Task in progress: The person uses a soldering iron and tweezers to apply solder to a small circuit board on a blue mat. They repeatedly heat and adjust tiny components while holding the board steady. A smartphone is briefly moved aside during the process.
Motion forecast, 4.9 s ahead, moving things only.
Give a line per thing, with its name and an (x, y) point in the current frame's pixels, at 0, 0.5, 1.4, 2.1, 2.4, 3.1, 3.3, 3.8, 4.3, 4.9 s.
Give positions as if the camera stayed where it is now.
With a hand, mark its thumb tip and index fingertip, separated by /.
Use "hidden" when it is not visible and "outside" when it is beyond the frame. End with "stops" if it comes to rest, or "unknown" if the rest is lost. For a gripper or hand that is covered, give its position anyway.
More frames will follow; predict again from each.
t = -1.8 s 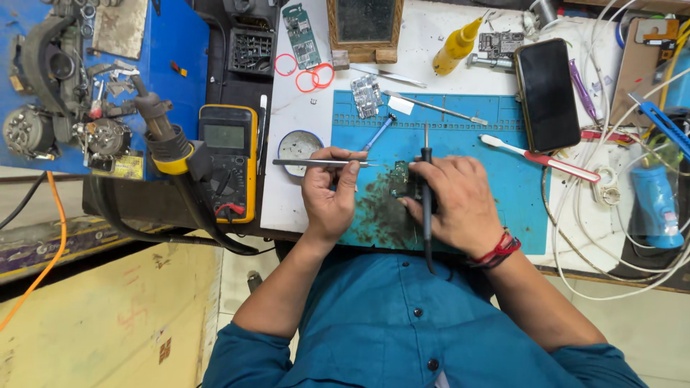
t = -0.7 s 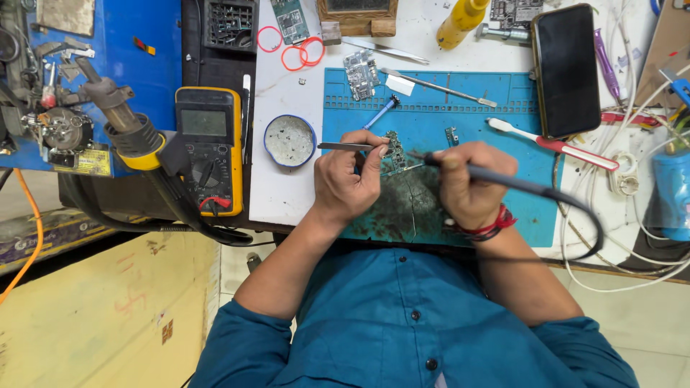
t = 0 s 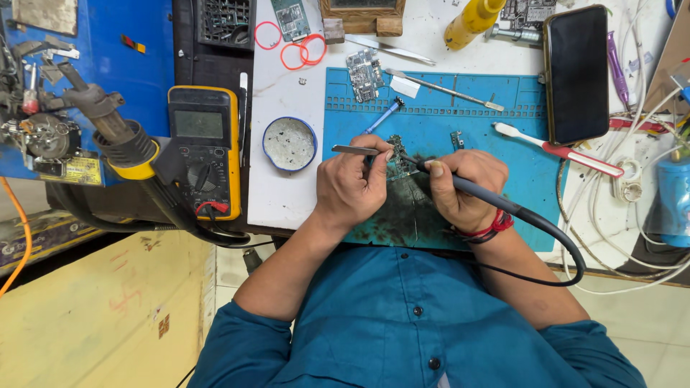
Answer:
soldering iron: (474, 190) (474, 190) (472, 191) (467, 189) (443, 194) (462, 191) (467, 194) (455, 214) stops
right hand: (432, 162)/(438, 170) (432, 162)/(439, 171) (430, 161)/(438, 171) (438, 156)/(444, 142) (420, 171)/(427, 149) (437, 172)/(462, 146) (430, 168)/(445, 154) (425, 182)/(431, 182) stops

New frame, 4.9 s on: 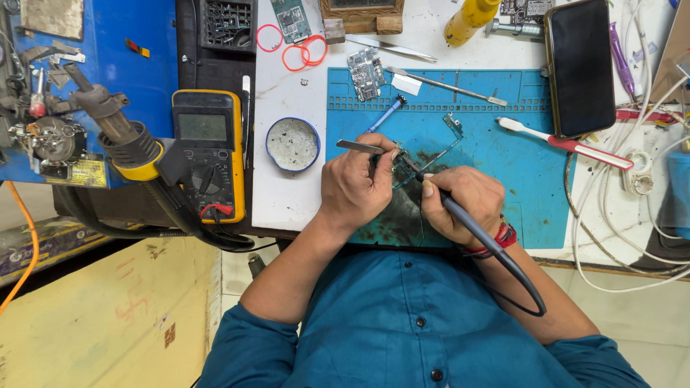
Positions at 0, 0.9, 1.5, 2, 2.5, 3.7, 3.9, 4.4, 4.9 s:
soldering iron: (459, 211) (460, 210) (472, 210) (468, 210) (468, 211) (467, 211) (468, 211) (475, 208) (464, 212)

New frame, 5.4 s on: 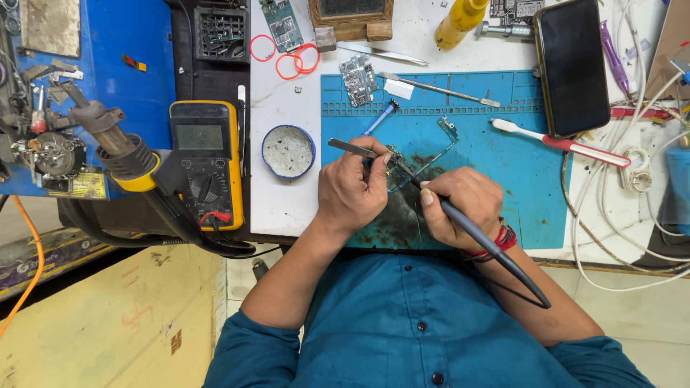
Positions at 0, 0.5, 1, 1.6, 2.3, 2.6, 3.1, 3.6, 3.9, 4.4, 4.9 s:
soldering iron: (457, 216) (457, 215) (459, 215) (477, 199) (465, 210) (463, 210) (462, 210) (464, 210) (464, 210) (462, 210) (581, 156)
flat metal tweezers: (359, 151) (359, 151) (359, 150) (357, 147) (359, 146) (358, 145) (357, 148) (357, 147) (356, 147) (356, 145) (354, 133)
right hand: (426, 185)/(432, 188) (425, 185)/(431, 186) (427, 183)/(431, 187) (438, 176)/(446, 172) (425, 182)/(433, 181) (425, 182)/(431, 181) (425, 182)/(430, 183) (427, 182)/(432, 182) (426, 181)/(432, 180) (424, 180)/(428, 179) (563, 110)/(596, 93)

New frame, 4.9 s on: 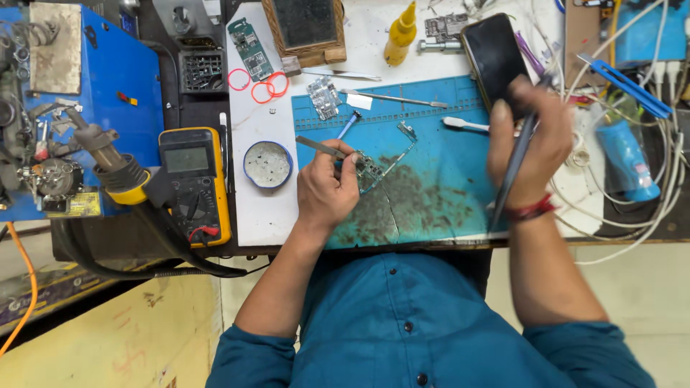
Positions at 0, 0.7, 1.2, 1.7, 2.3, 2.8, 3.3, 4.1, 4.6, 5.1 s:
soldering iron: (522, 145) (510, 82) (494, 157) (448, 180) (442, 192) (452, 198) (443, 201) (435, 203) stops
flat metal tweezers: (327, 150) (326, 134) (329, 142) (328, 149) (329, 154) stops
black smartphone: (496, 63) (497, 41) (464, 121) (489, 116) stops
right hand: (499, 109)/(521, 92) (464, 74)/(525, 19) (454, 156)/(498, 107) (422, 171)/(436, 145) (406, 180)/(411, 168) (414, 175)/(418, 180) (403, 182)/(407, 182) (394, 187)/(398, 182) stops

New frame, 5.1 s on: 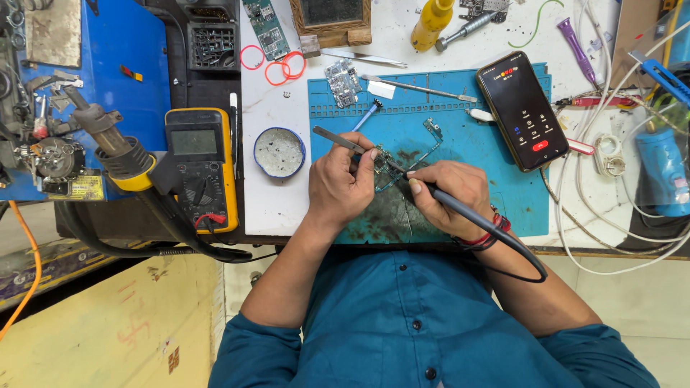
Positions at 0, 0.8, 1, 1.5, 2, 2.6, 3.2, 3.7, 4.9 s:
soldering iron: (452, 202) (451, 202) (451, 202) (449, 195) (459, 183) (450, 192) (450, 207) stops
flat metal tweezers: (345, 142) (346, 143) (346, 143) (345, 142) (358, 126) (349, 136) (350, 146) stops
small green circuit board with long arm: (385, 169) (385, 170) (385, 170) (387, 167) (395, 157) (386, 167) (384, 172) stops
right hand: (411, 181)/(416, 176) (412, 181)/(417, 178) (413, 182)/(418, 179) (408, 178)/(424, 165) (418, 166)/(422, 162) (417, 175)/(421, 172) (413, 184)/(422, 181) stops

